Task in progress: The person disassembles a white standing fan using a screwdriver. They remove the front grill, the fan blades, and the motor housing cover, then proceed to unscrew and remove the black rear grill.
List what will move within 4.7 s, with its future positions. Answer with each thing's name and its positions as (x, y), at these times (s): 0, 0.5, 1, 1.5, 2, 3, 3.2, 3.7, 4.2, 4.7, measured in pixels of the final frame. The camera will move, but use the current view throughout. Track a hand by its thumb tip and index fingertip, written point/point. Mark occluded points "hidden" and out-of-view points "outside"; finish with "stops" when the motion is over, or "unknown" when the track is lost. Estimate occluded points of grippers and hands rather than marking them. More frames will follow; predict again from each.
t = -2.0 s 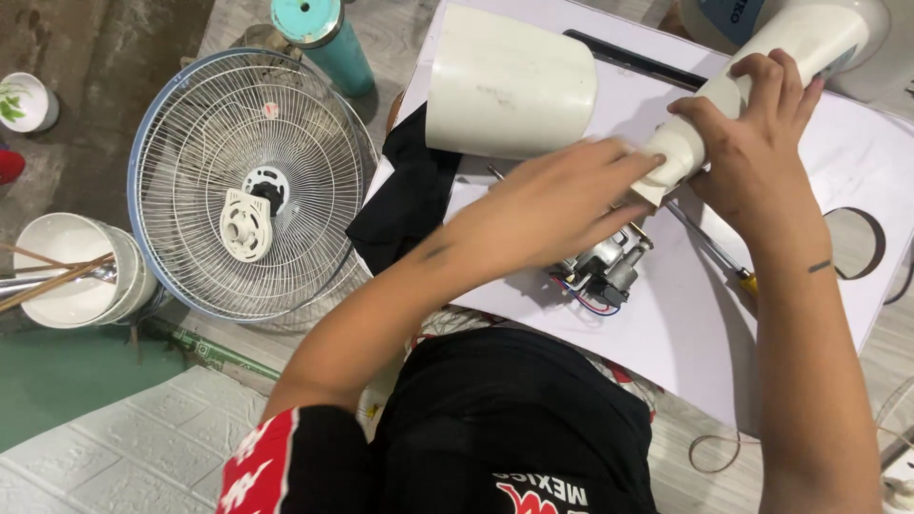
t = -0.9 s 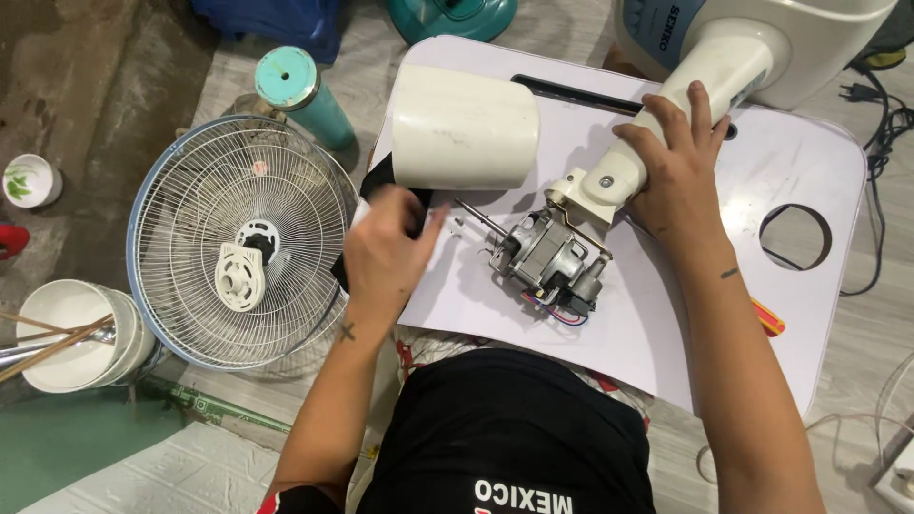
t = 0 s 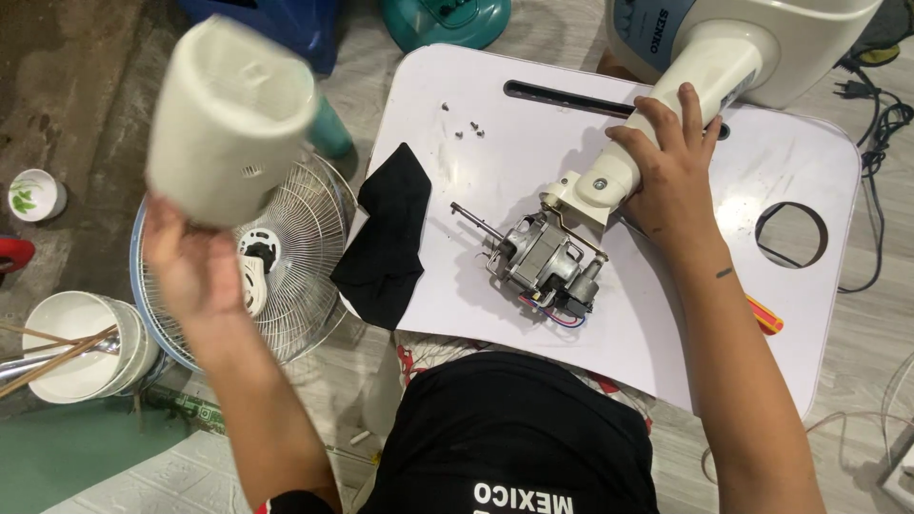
white plastic motor cover: (231, 121) (206, 263) (178, 247) stops
white fan body with motor and black-bottomed base: (717, 60) (717, 67) (715, 66) (718, 57) (710, 60) (708, 57) (711, 53) (711, 60) (689, 63) (684, 90)
bunch of small screws: (466, 126) (466, 126) (466, 126) (474, 135) (468, 142) (464, 144) (464, 155) stops
left hand: (167, 199)/(166, 173) (189, 297)/(154, 295) (462, 179)/(468, 124) (476, 155)/(483, 116) (444, 144)/(470, 109) (442, 160)/(452, 142) (432, 103)/(438, 95) (573, 124)/(552, 128) (691, 127)/(633, 85) (661, 183)/(643, 98)
right hand: (616, 173)/(611, 135) (612, 186)/(611, 137) (613, 175)/(608, 139) (607, 174)/(602, 136) (608, 173)/(599, 137) (600, 169)/(590, 138) (602, 172)/(592, 137) (603, 167)/(592, 141) (618, 218)/(606, 162) (848, 92)/(859, 70)

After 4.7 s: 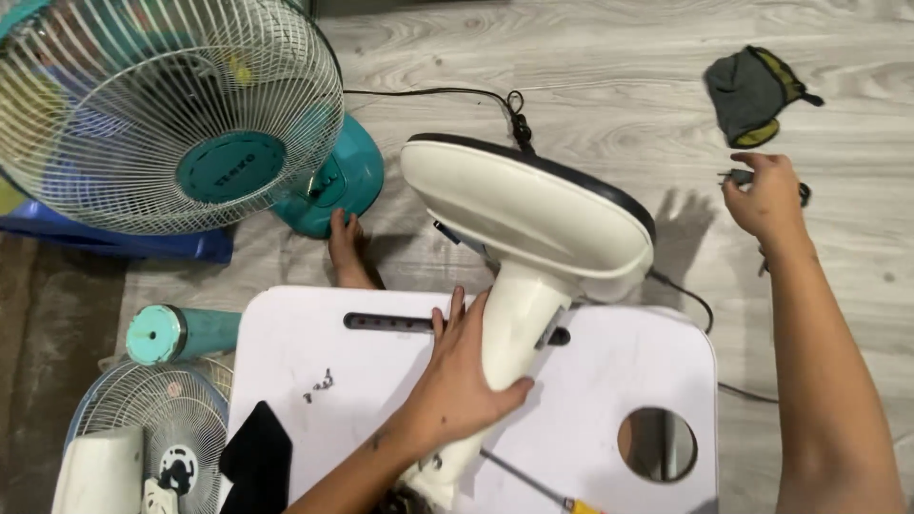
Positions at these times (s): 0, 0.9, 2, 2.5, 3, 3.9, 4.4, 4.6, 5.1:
white fan body with motor and black-bottomed base: (528, 278) (528, 282) outside outside (698, 103) (508, 198) (480, 282) (473, 284) (471, 288)
grey and yellow cloth mask: (751, 94) (751, 94) (751, 94) (751, 94) (544, 241) hidden hidden hidden hidden
left hand: (523, 390)/(491, 292) (537, 391)/(492, 298) outside (527, 217)/(552, 165) (484, 231)/(494, 225) (342, 192)/(323, 143) (361, 347)/(323, 315) (411, 355)/(350, 319) (417, 374)/(371, 319)
right hand: (729, 182)/(735, 157) (642, 198)/(633, 179) outside/(874, 457) (804, 239)/outside (563, 175)/(616, 148) (591, 310)/(599, 267) (607, 394)/(605, 327) (582, 391)/(614, 327) (569, 401)/(603, 351)

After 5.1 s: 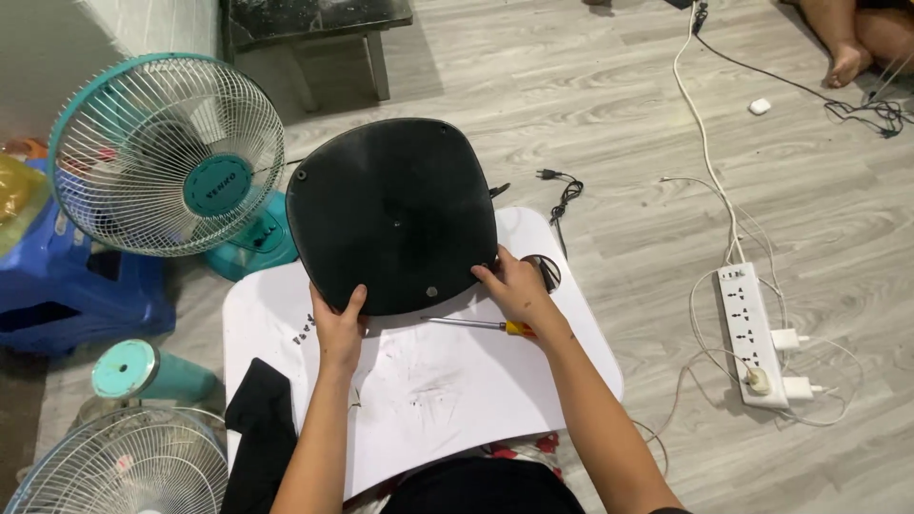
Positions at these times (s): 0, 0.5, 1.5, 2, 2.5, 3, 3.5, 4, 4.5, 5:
white fan body with motor and black-bottomed base: (393, 217) (394, 216) (394, 216) (394, 216) (394, 216) (401, 210) (412, 213) (411, 212) (404, 217) (413, 217)
red and yellow screwdriver: (506, 327) (506, 327) (476, 374) (463, 358) (470, 358) (473, 398) (448, 373) (412, 355) (389, 348) (442, 333)
left hand: (370, 291)/(329, 266) (338, 284)/(281, 266) (405, 400)/(404, 386) (351, 378)/(345, 362) (341, 317)/(342, 310) (345, 307)/(297, 277) (353, 308)/(324, 275) (363, 308)/(334, 271) (358, 305)/(334, 277) (356, 305)/(336, 277)
right hand: (472, 268)/(487, 247) (507, 274)/(513, 256) (504, 386)/(519, 354) (485, 344)/(509, 319) (484, 347)/(506, 316) (493, 417)/(476, 374) (467, 415)/(443, 365) (442, 396)/(423, 356) (406, 381)/(413, 356) (449, 352)/(437, 326)

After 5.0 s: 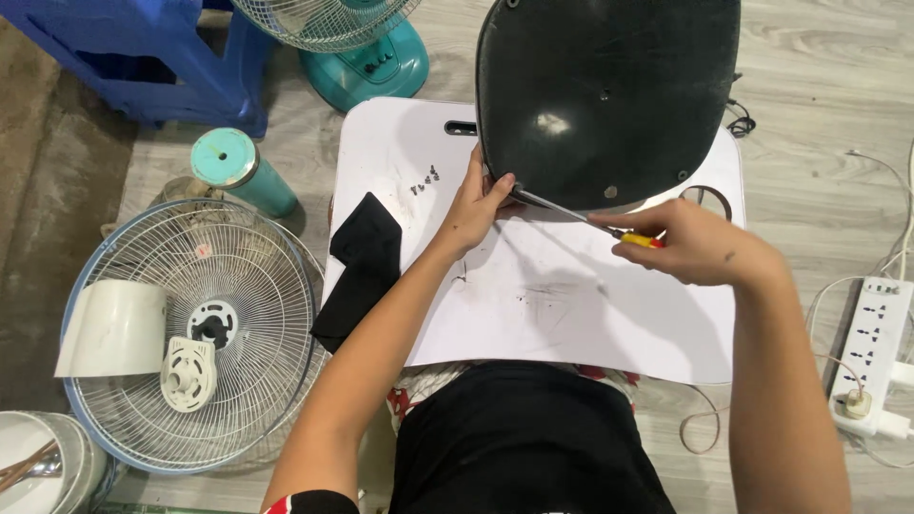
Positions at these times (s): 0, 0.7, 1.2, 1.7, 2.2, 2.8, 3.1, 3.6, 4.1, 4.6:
red and yellow screwdriver: (611, 231) (601, 270) (618, 257) (718, 271) (716, 277) (724, 287) (719, 279) (712, 285) (734, 226) (738, 266)
black rubber foot with screw: (517, 188) (517, 188) (522, 180) (531, 249) stops
left hand: (504, 173)/(485, 136) (483, 160)/(459, 121) (519, 186)/(519, 180) (499, 169)/(499, 159) (498, 164)/(454, 107) (519, 187)/(495, 149) (517, 195)/(499, 153) (533, 177)/(494, 149) (530, 186)/(508, 167) (521, 192)/(512, 169)
right hand: (623, 253)/(606, 223) (605, 282)/(587, 251) (621, 269)/(610, 233) (709, 284)/(715, 247) (706, 288)/(715, 249) (720, 307)/(724, 270) (712, 299)/(718, 259) (708, 306)/(710, 267) (755, 260)/(740, 240) (739, 286)/(726, 259)

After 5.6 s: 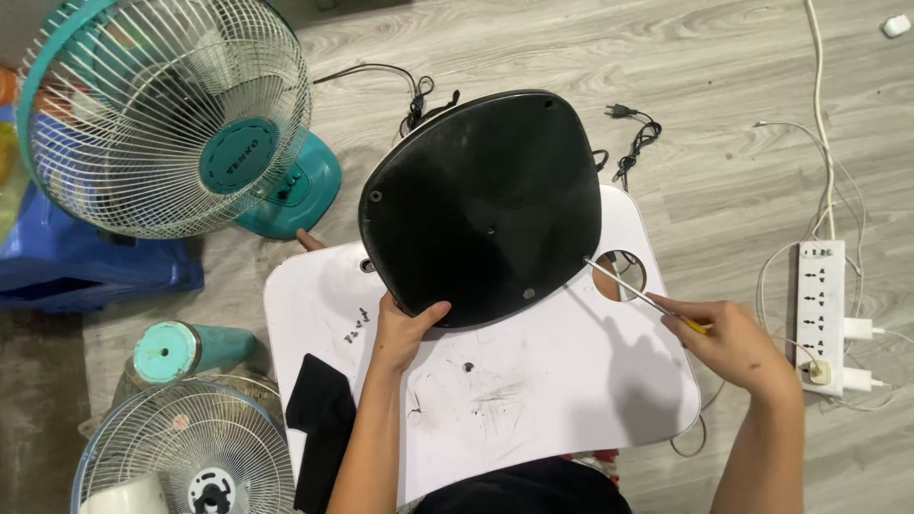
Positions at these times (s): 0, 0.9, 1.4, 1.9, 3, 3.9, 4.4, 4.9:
red and yellow screwdriver: (668, 313) (590, 372) (618, 323) (540, 315) (451, 227) (481, 241) (476, 245) (511, 300)
black rubber foot with screw: (587, 258) (510, 339) (492, 350) (472, 362) stops
black rubber foot with screw: (376, 196) (376, 196) (376, 196) (376, 196) (376, 196) (376, 196) (376, 196) (434, 259)
left hand: (445, 307)/(434, 283) (500, 375)/(506, 334) (489, 378)/(495, 370) (501, 463)/(516, 457) (390, 210)/(381, 165) (382, 194)/(369, 157) (390, 211)/(367, 166) (431, 259)/(434, 246)
right hand: (668, 323)/(657, 303) (605, 385)/(577, 374) (629, 361)/(609, 302) (560, 323)/(535, 324) (512, 259)/(434, 202) (408, 212)/(411, 192) (459, 247)/(421, 213) (517, 315)/(481, 269)

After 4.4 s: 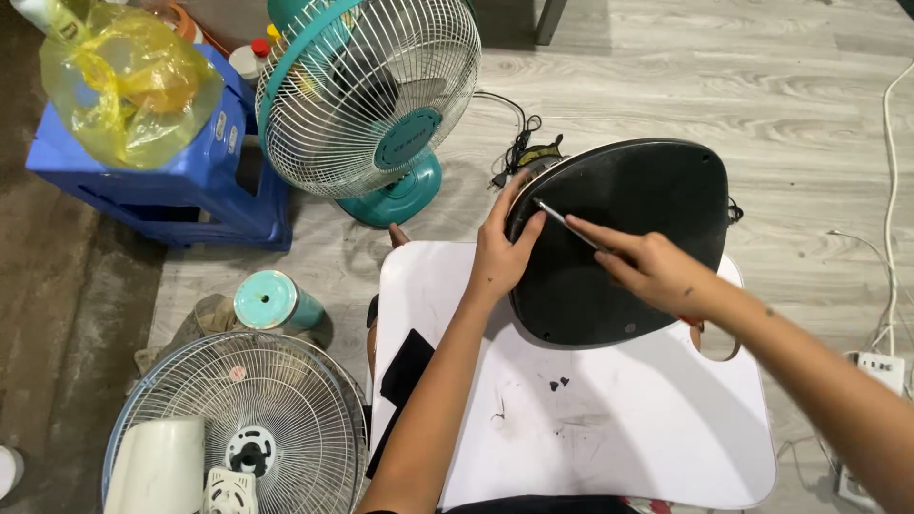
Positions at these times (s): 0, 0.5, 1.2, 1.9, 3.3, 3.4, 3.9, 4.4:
red and yellow screwdriver: (621, 263) (636, 321) (683, 389) (659, 407) (583, 424) (582, 420) (597, 407) (587, 400)
black rubber foot with screw: (537, 201) (582, 267) (534, 347) (523, 355) stops
left hand: (546, 215)/(531, 172) (587, 265)/(589, 255) (543, 362)/(552, 343) unknown
right hand: (603, 261)/(570, 224) (638, 336)/(613, 287) (680, 405)/(670, 366) (656, 418)/(660, 371) (589, 437)/(569, 381) (585, 444)/(579, 392) (587, 450)/(645, 482) (581, 453)/(615, 467)

